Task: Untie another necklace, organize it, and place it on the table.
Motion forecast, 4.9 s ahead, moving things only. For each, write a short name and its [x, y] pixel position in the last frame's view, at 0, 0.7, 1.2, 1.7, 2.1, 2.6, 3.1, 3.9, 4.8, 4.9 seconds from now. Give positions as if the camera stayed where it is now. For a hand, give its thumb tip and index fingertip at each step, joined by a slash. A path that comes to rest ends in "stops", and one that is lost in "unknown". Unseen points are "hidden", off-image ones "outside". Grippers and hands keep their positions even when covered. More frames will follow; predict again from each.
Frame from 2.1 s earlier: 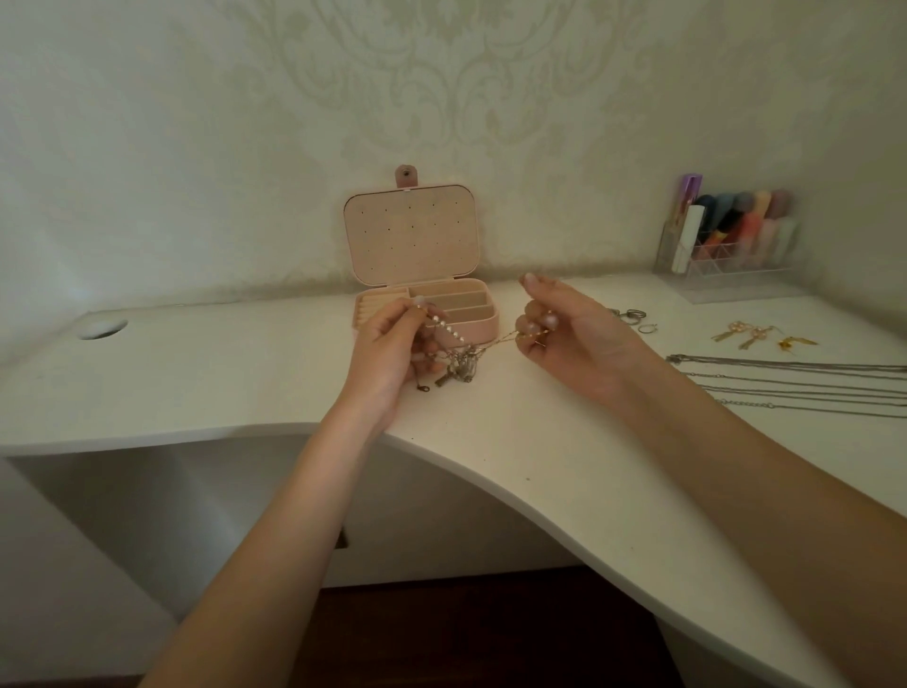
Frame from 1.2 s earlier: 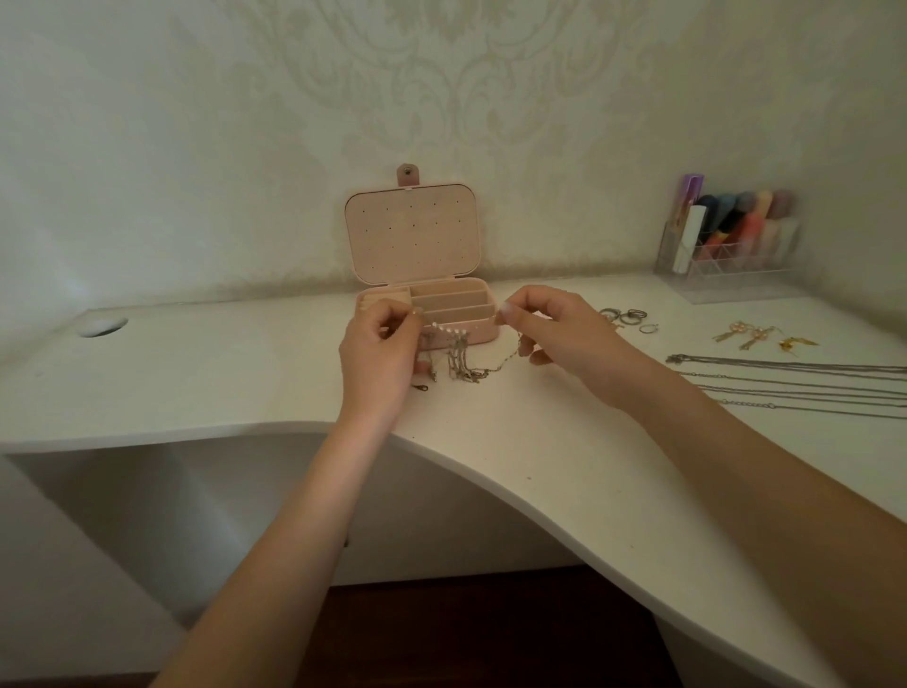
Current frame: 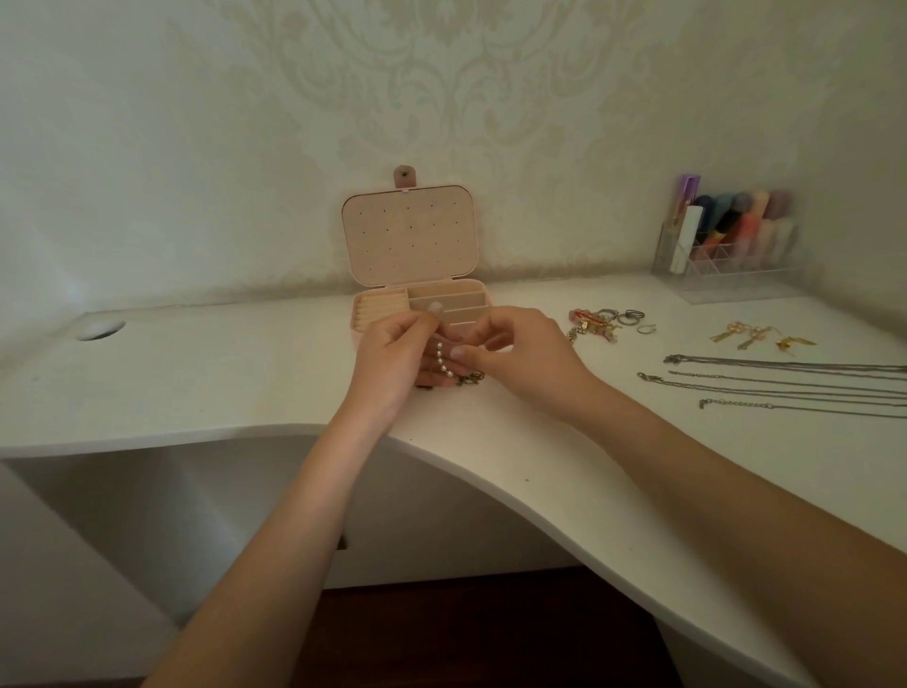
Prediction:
gold chain necklace with pearls: [444, 362] [504, 299] [592, 276] [572, 320] [587, 296] [548, 358] [549, 381] [488, 378] stops
tangled bunch of silver necklaces: [461, 377] [456, 375] [434, 388] [434, 361] [407, 372] [394, 367] [397, 365] [408, 375] [421, 378] [424, 378]
left hand: [435, 305]/[456, 335] [438, 314]/[441, 333] [450, 329]/[439, 332] [403, 318]/[423, 316] [403, 316]/[433, 329] [381, 305]/[420, 306] [393, 306]/[428, 297] [417, 322]/[452, 310] [448, 320]/[454, 323] [454, 325]/[447, 324]
right hand: [444, 349]/[460, 350] [499, 285]/[503, 292] [594, 253]/[594, 261] [567, 252]/[593, 279] [569, 300]/[582, 297] [524, 312]/[533, 328] [519, 368]/[574, 385] [473, 307]/[472, 330] [474, 314]/[463, 324] [473, 314]/[466, 323]

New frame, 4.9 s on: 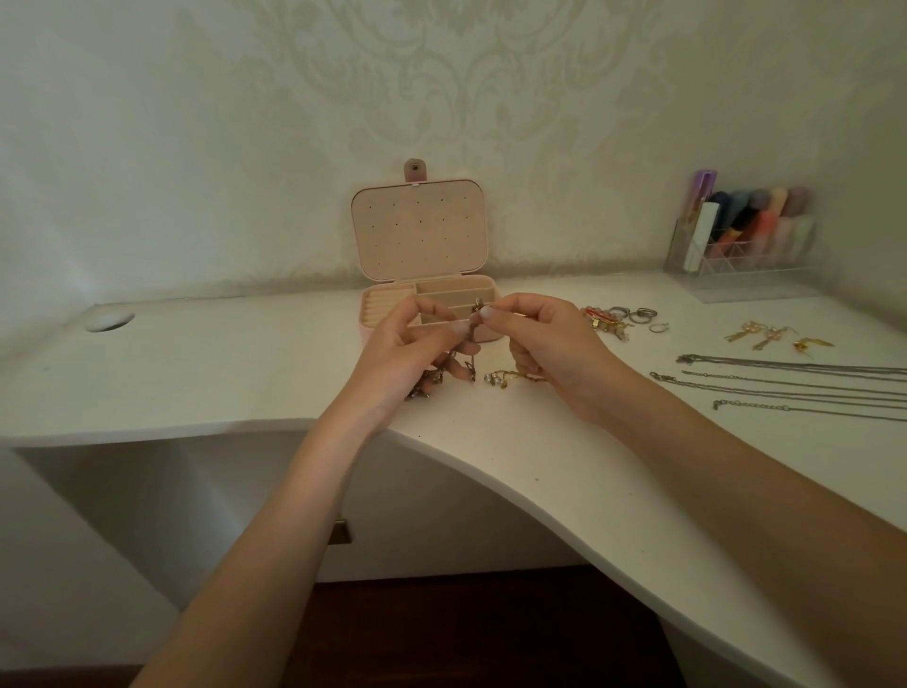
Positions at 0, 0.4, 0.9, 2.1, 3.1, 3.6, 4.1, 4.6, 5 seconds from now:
left hand: [463, 322]/[457, 320] [468, 323]/[475, 319] [464, 328]/[465, 317] [439, 311]/[449, 333] [468, 326]/[464, 340] [468, 327]/[475, 307] [466, 329]/[469, 313] [456, 320]/[466, 330] [463, 325]/[468, 335]
right hand: [483, 311]/[476, 320] [487, 307]/[480, 325] [478, 320]/[466, 339] [467, 323]/[470, 343] [493, 312]/[484, 324] [468, 325]/[473, 330] [466, 334]/[478, 334] [475, 330]/[478, 338] [485, 317]/[478, 331]

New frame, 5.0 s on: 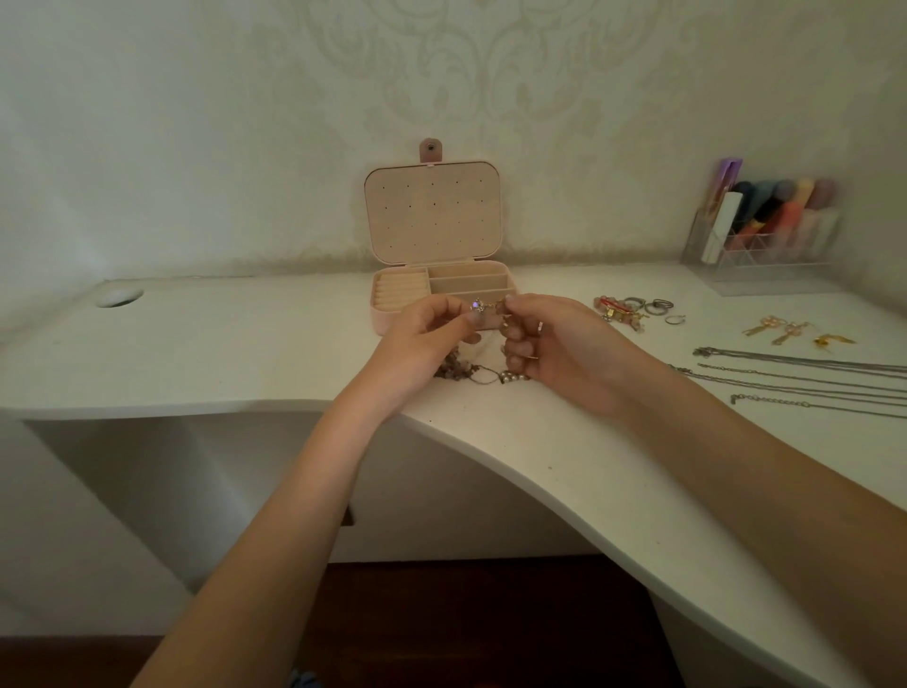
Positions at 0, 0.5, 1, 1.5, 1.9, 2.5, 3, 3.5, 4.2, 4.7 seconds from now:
gold chain necklace with pearls: [512, 374] [516, 383] [523, 377] [552, 358] [554, 358] [549, 358] [530, 365] [544, 369] [551, 380] [557, 386]
left hand: [477, 310]/[482, 320] [443, 293]/[451, 299] [450, 301]/[445, 307] [450, 298]/[460, 312] [454, 301]/[467, 318] [472, 318]/[474, 327] [452, 305]/[478, 302] [462, 320]/[486, 269] [468, 329]/[488, 282] [477, 318]/[493, 299]
right hand: [500, 302]/[493, 316] [483, 311]/[478, 323] [509, 293]/[508, 308] [535, 262]/[533, 278] [543, 256]/[541, 272] [540, 259]/[539, 281] [493, 310]/[500, 327] [504, 297]/[495, 316] [494, 310]/[498, 313] [480, 310]/[481, 323]

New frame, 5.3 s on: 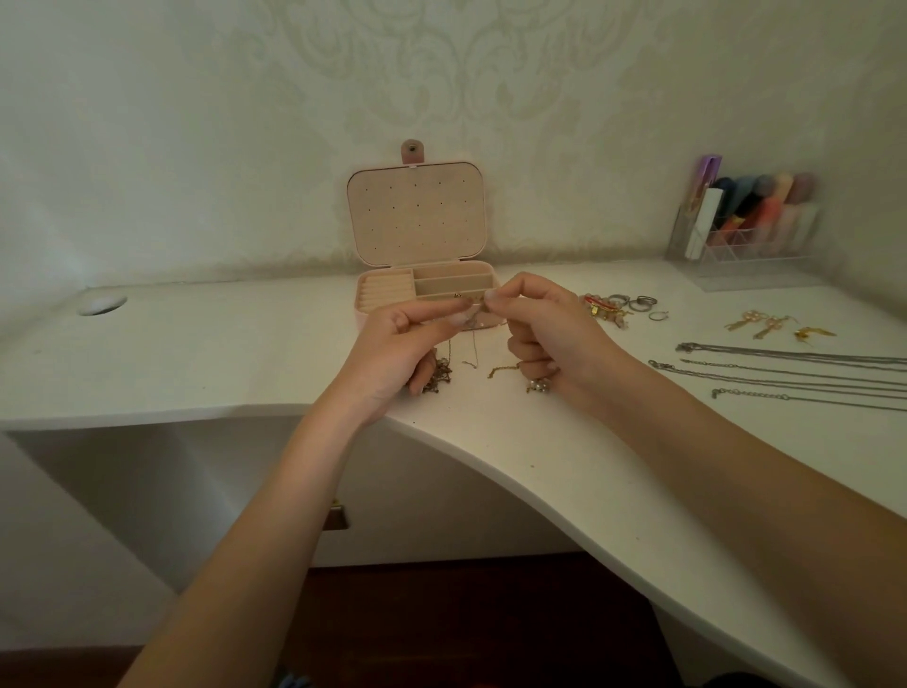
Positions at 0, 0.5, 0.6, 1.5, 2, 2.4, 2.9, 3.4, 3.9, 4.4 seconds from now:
gold chain necklace with pearls: [534, 382] [529, 382] [525, 385] [547, 365] [542, 366] [541, 366] [536, 367] [530, 367] [508, 367] [509, 367]
left hand: [466, 310]/[479, 296] [481, 323]/[487, 312] [476, 325]/[481, 315] [446, 301]/[462, 322] [463, 305]/[475, 319] [460, 314]/[465, 320] [460, 312]/[468, 318] [460, 305]/[463, 310] [454, 309]/[462, 316] [456, 308]/[459, 324]
right hand: [484, 292]/[505, 306] [487, 278]/[494, 316] [478, 283]/[480, 317] [494, 277]/[487, 286] [483, 306]/[482, 305] [484, 303]/[482, 303] [480, 313]/[485, 316] [482, 314]/[490, 320] [488, 329]/[490, 320] [474, 322]/[482, 327]

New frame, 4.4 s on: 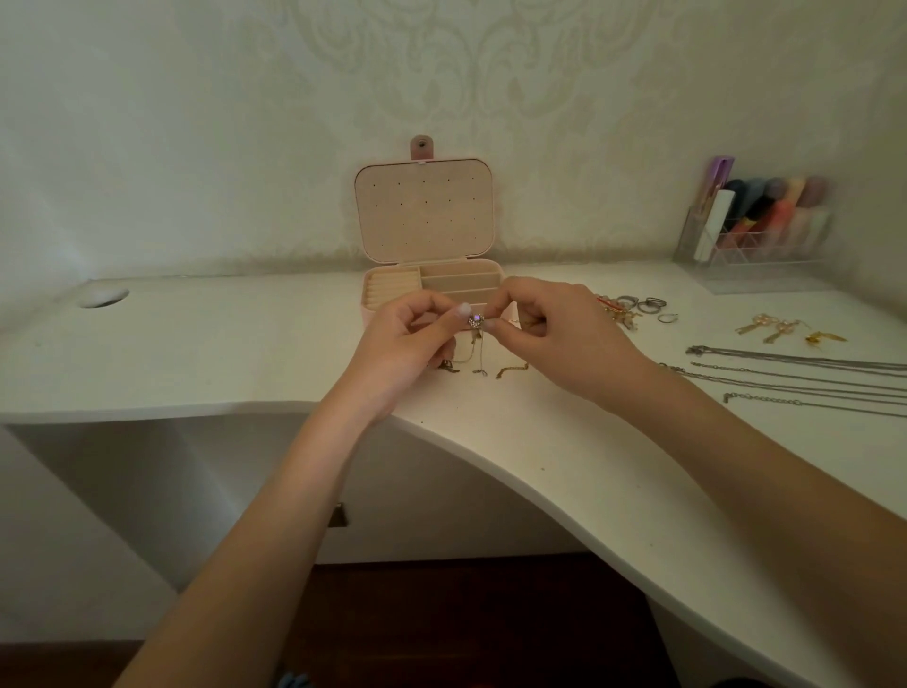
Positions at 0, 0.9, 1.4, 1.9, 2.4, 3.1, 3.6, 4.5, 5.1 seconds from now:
gold chain necklace with pearls: [519, 367] [514, 368] [521, 366] [536, 364] [540, 365] [526, 365] [543, 367] [549, 368] [537, 366]
left hand: [466, 307]/[468, 323] [470, 319]/[453, 312] [476, 320]/[479, 315] [477, 326]/[482, 317] [476, 328]/[477, 325] [476, 331]/[474, 328] [483, 337]/[481, 334] [471, 326]/[464, 326] [462, 310]/[462, 309]
right hand: [483, 321]/[492, 326] [470, 323]/[480, 333] [479, 310]/[478, 311] [486, 307]/[490, 310] [491, 302]/[496, 306] [488, 309]/[497, 314] [487, 305]/[500, 314] [499, 293]/[510, 307] [488, 318]/[497, 322]

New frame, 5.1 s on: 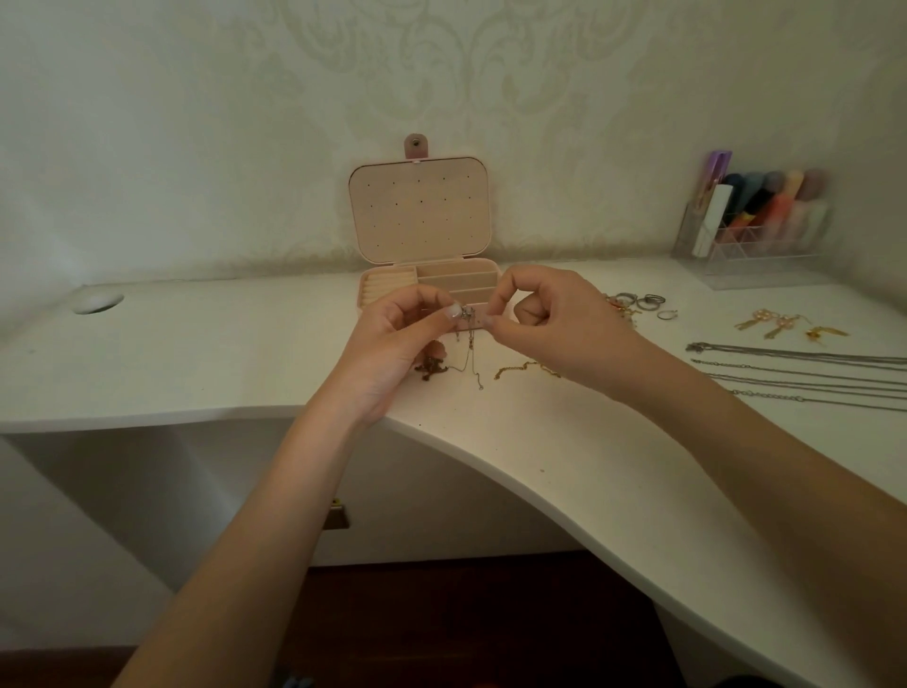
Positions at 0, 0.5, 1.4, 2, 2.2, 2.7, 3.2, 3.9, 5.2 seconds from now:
gold chain necklace with pearls: [536, 366] [516, 368] [532, 365] [556, 391] [553, 384] [552, 383] [572, 365] [575, 348] [549, 293]
tangled bunch of silver necklaces: [432, 366] [432, 368] [434, 370] [434, 369] [435, 367] [434, 368] [436, 364] [395, 356] [395, 356]
left hand: [458, 311]/[458, 310] [461, 315]/[457, 314] [473, 328]/[475, 324] [468, 329]/[469, 320] [466, 324]/[467, 317] [466, 327]/[469, 319] [461, 323]/[457, 322] [527, 327]/[548, 305] [516, 301]/[503, 297]
right hand: [485, 319]/[495, 322] [466, 320]/[477, 322] [476, 303]/[492, 316] [472, 313]/[481, 330] [485, 306]/[488, 308] [483, 303]/[486, 310] [511, 281]/[515, 290] [519, 255]/[516, 270] [547, 242]/[559, 248]

